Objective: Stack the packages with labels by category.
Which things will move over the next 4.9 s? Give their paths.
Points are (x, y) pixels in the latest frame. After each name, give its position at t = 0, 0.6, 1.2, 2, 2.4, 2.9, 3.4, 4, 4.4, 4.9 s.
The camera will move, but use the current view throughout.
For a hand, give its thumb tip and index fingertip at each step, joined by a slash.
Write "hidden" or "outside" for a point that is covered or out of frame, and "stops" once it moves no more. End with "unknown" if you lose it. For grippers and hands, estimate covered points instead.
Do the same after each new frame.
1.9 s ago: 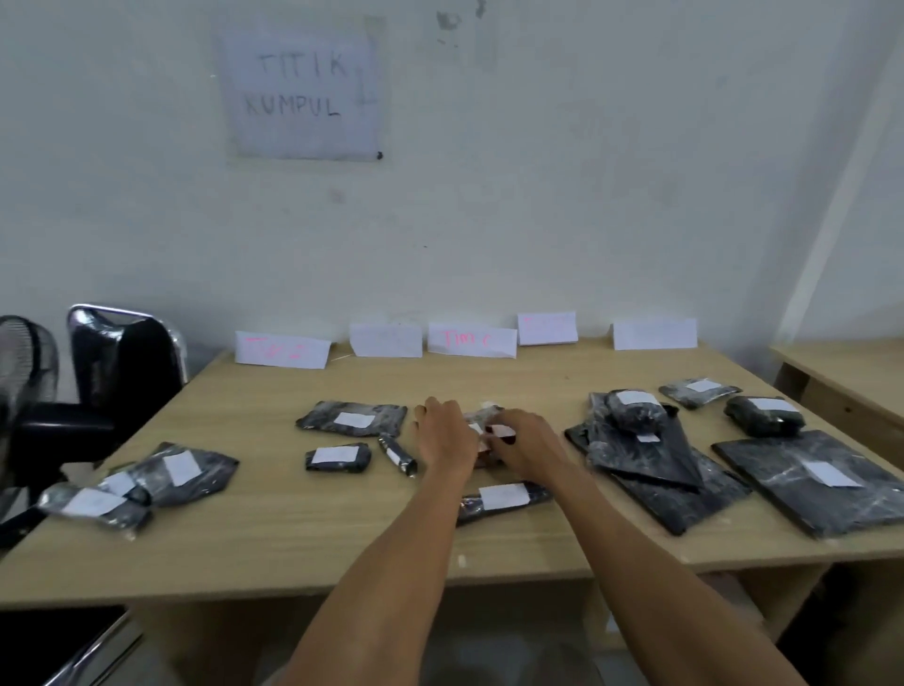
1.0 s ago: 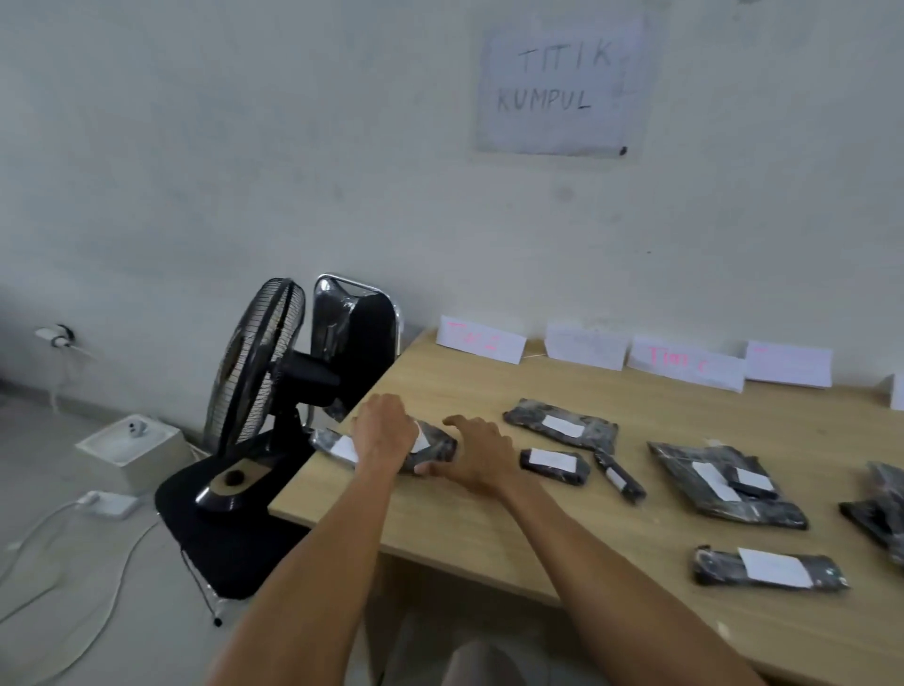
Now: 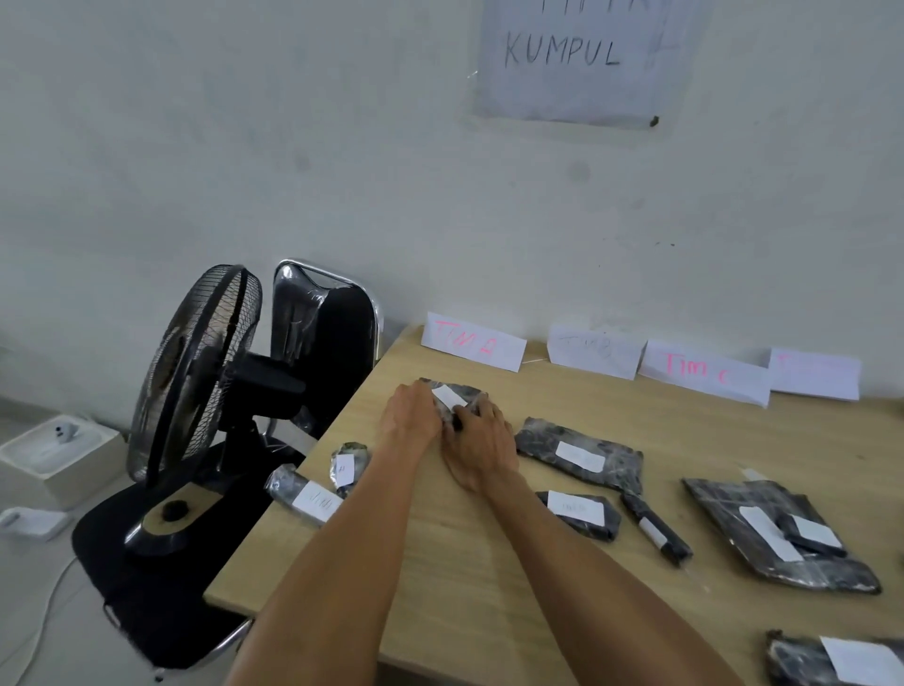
small flat gray wrapped package: (452, 402) (459, 377) (457, 385) stops
small rounded wrapped package: (349, 465) (349, 465) (349, 465) (357, 469) (384, 463) (431, 422) (446, 363) (444, 362) (455, 362) (455, 362)
oblong gray wrapped package: (305, 495) (305, 495) (305, 495) (329, 486) (366, 477) (431, 437) (453, 378) (456, 378) (467, 375) (467, 375)
left hand: (428, 408)/(428, 409) (437, 387)/(443, 383) (326, 408)/(327, 411) (301, 474)/(290, 477) (375, 436)/(339, 455) (404, 410)/(391, 432) (439, 350)/(432, 363) (447, 356)/(417, 348) (533, 410)/(540, 405) (577, 454)/(578, 440)
right hand: (446, 417)/(453, 418) (458, 396)/(465, 380) (366, 431)/(378, 438) (338, 495)/(341, 471) (373, 492)/(368, 461) (444, 452)/(429, 416) (470, 384)/(452, 353) (479, 391)/(461, 347) (559, 411)/(566, 409) (620, 459)/(626, 460)

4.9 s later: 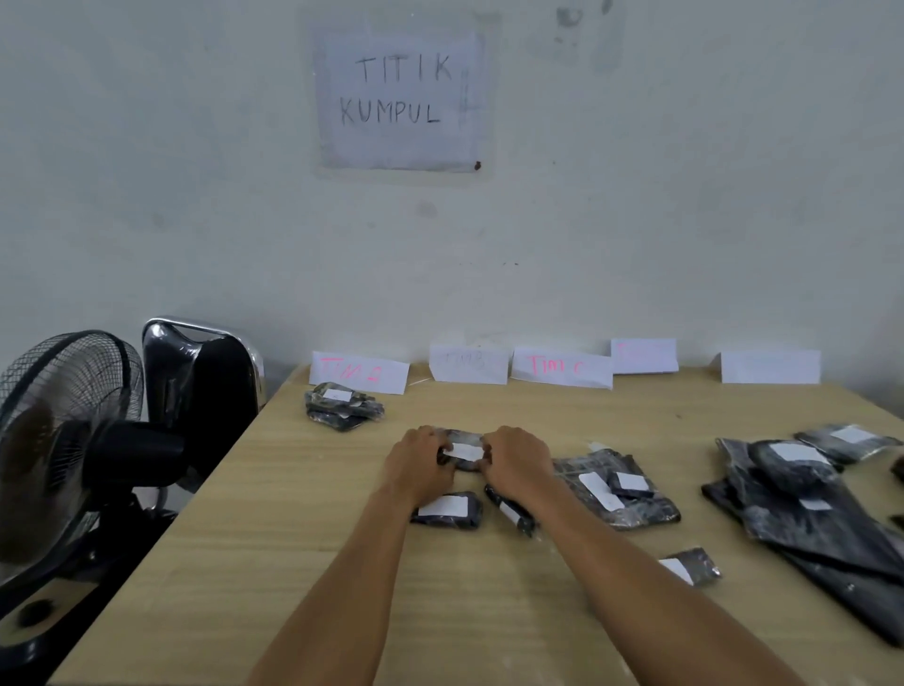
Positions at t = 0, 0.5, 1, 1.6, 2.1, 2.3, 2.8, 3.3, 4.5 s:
flat rectangular gray-black package: (462, 450) (468, 426) (465, 406) stops
small black rectangular package: (446, 509) (446, 509) (446, 509) (446, 509) (446, 509) (446, 509) (454, 510) (458, 514) (460, 396)
thin black stick-shaped package: (511, 512) (511, 512) (511, 512) (511, 512) (511, 512) (510, 500) (491, 476) (454, 493) (461, 386)
left hand: (447, 459)/(450, 446) (455, 428)/(454, 435) (451, 420)/(452, 410) (454, 416)/(449, 391) (450, 432)/(457, 416) (447, 454)/(459, 448) (464, 546)/(446, 484) (440, 524)/(442, 490) (449, 399)/(451, 381)
right hand: (483, 455)/(489, 456) (487, 434)/(495, 433) (484, 414)/(491, 405) (482, 414)/(493, 394) (472, 434)/(483, 431) (487, 486)/(503, 471) (499, 485)/(497, 476) (462, 531)/(455, 493) (480, 401)/(464, 382)

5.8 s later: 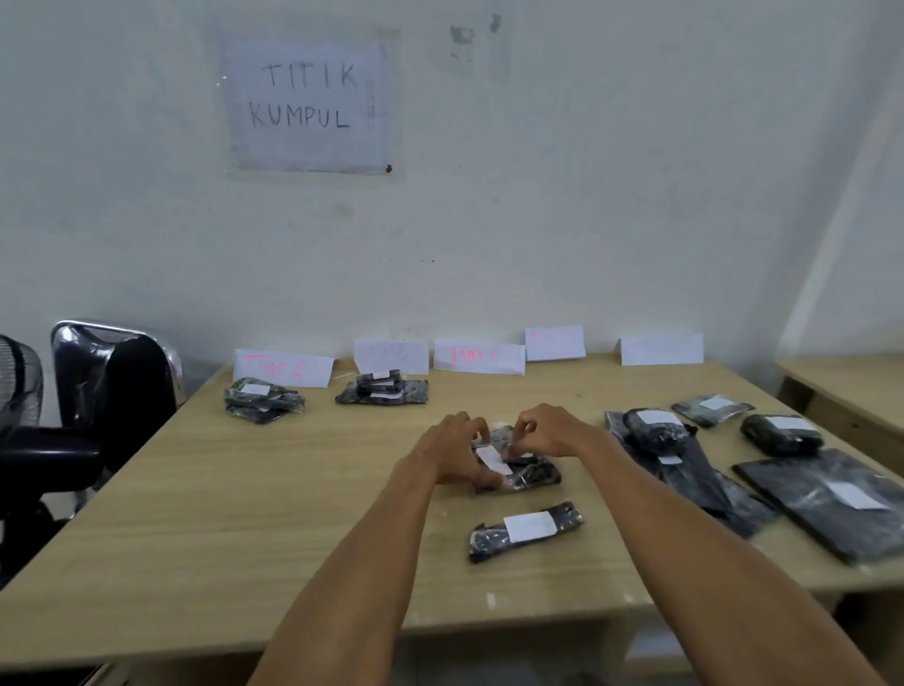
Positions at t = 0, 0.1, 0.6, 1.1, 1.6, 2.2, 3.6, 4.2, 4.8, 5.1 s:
flat gray package with tiny packet on top: (508, 461) (509, 463) (507, 453) (490, 421) (481, 393) stops
long narrow black package with large label: (527, 529) (527, 529) (527, 529) (527, 529) (527, 529) (527, 529) (527, 529) (534, 541) (514, 495) (498, 452)
left hand: (508, 484)/(487, 443) (507, 490)/(487, 456) (504, 472)/(489, 444) (489, 437)/(477, 408) (484, 404)/(471, 384) (470, 385)/(468, 377) (484, 432)/(474, 427) (528, 558)/(513, 536) (505, 498)/(490, 485) (487, 452)/(478, 444)
right hand: (503, 459)/(514, 445) (508, 478)/(513, 449) (518, 468)/(518, 440) (506, 433)/(504, 418) (497, 402)/(497, 390) (493, 393)/(492, 383) (517, 450)/(512, 438) (555, 543)/(545, 525) (532, 499)/(526, 482) (519, 456)/(511, 441)

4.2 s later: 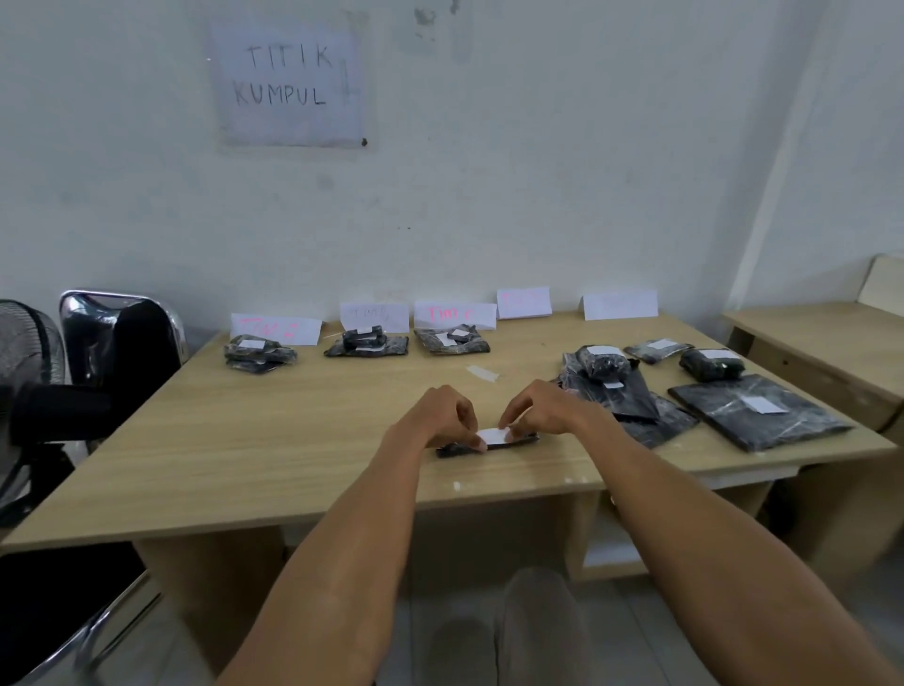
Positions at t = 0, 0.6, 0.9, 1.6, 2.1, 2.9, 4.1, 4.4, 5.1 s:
long narrow black package with large label: (490, 440) (476, 412) (465, 386) (449, 328) (459, 323) (448, 328) stops
flat black package with round bundle on top: (607, 379) (607, 379) (607, 379) (607, 379) (607, 379) (607, 385) (546, 387) (539, 385) (489, 383)
wide flat black package: (661, 423) (661, 423) (661, 423) (661, 423) (661, 423) (661, 423) (661, 423) (661, 423) (623, 401)
left hand: (484, 452)/(473, 437) (469, 414)/(457, 406) (456, 383)/(448, 379) (435, 326)/(438, 325) (456, 323)/(448, 306) (572, 359)/(563, 364) (520, 343)/(498, 370) (522, 346)/(502, 366) (567, 370)/(573, 372)
right hand: (507, 439)/(499, 429) (492, 413)/(488, 403) (484, 386)/(477, 376) (469, 333)/(458, 323) (479, 337)/(474, 312) (582, 362)/(628, 351) (513, 363)/(541, 366) (511, 365)/(535, 367) (580, 378)/(627, 385)

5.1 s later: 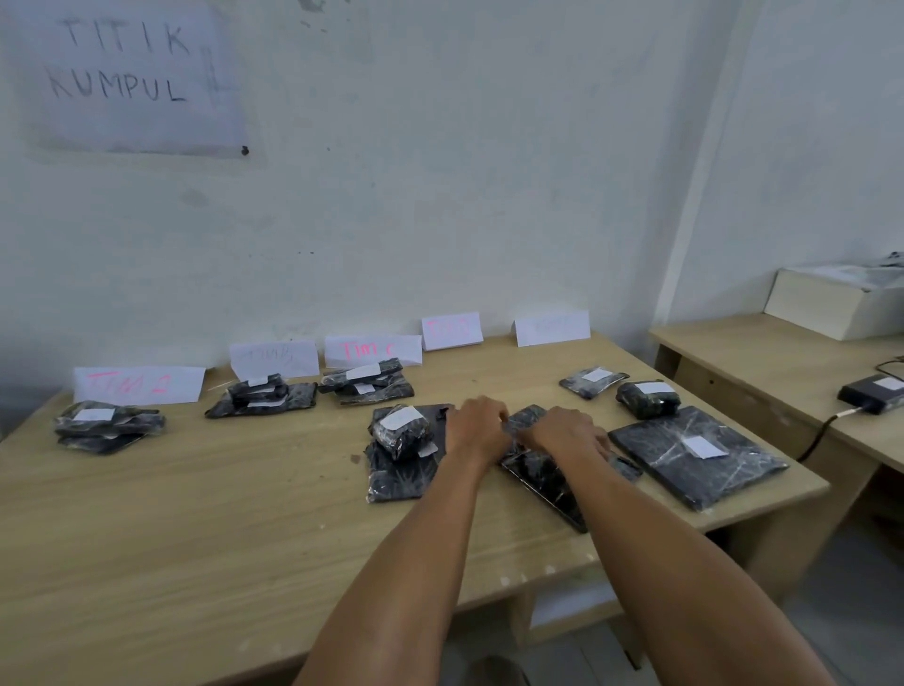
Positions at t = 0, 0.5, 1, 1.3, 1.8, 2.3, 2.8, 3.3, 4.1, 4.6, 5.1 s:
flat black package with round bundle on top: (405, 448) (405, 448) (405, 448) (405, 448) (405, 448) (405, 448) (426, 453) (465, 454) (492, 447) (492, 417) (485, 363)
wide flat black package: (561, 464) (525, 427) (512, 401) (492, 380) (484, 361) (487, 378) stops
left hand: (497, 430)/(505, 429) (526, 438)/(500, 434) (504, 429)/(486, 410) (485, 415)/(475, 404) (466, 391)/(464, 386) (427, 371)/(417, 375) (396, 421)/(385, 437) (435, 431)/(408, 434) (433, 441)/(428, 445) (450, 417)/(439, 417) (455, 366)/(450, 368)
right hand: (513, 434)/(563, 434) (528, 433)/(552, 425) (510, 408)/(526, 421) (509, 406)/(511, 402) (496, 386)/(498, 372) (473, 390)/(479, 384) (424, 403)/(452, 416) (485, 410)/(518, 437) (478, 423)/(518, 427) (487, 387)/(520, 407) (489, 338)/(522, 350)

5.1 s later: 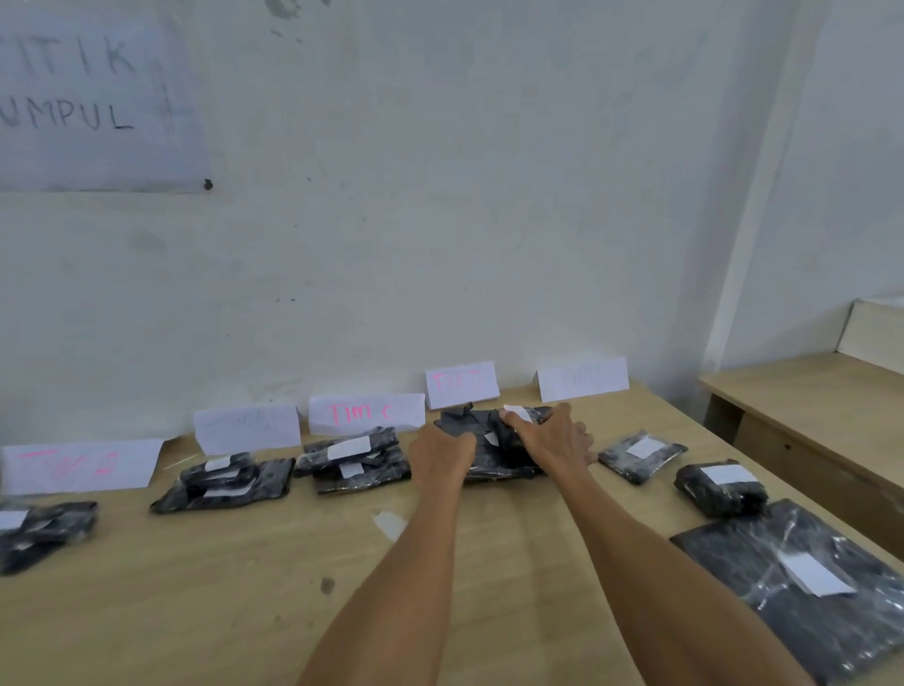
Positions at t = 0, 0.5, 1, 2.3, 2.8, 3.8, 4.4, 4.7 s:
large flat gray-black package: hidden hidden hidden (822, 600) (814, 564) (614, 413) stops
left hand: (462, 446)/(456, 449) (486, 449)/(466, 451) (497, 446)/(466, 449) (764, 565)/(715, 554) (737, 557)/(701, 507) (579, 408)/(581, 409) (606, 452)/(592, 441) (621, 457)/(600, 452)
right hand: (504, 409)/(547, 421) (504, 410)/(527, 419) (504, 413)/(523, 415) (860, 579)/outside (884, 545)/outside (648, 404)/(664, 398) (641, 432)/(655, 413) (645, 434)/(665, 422)

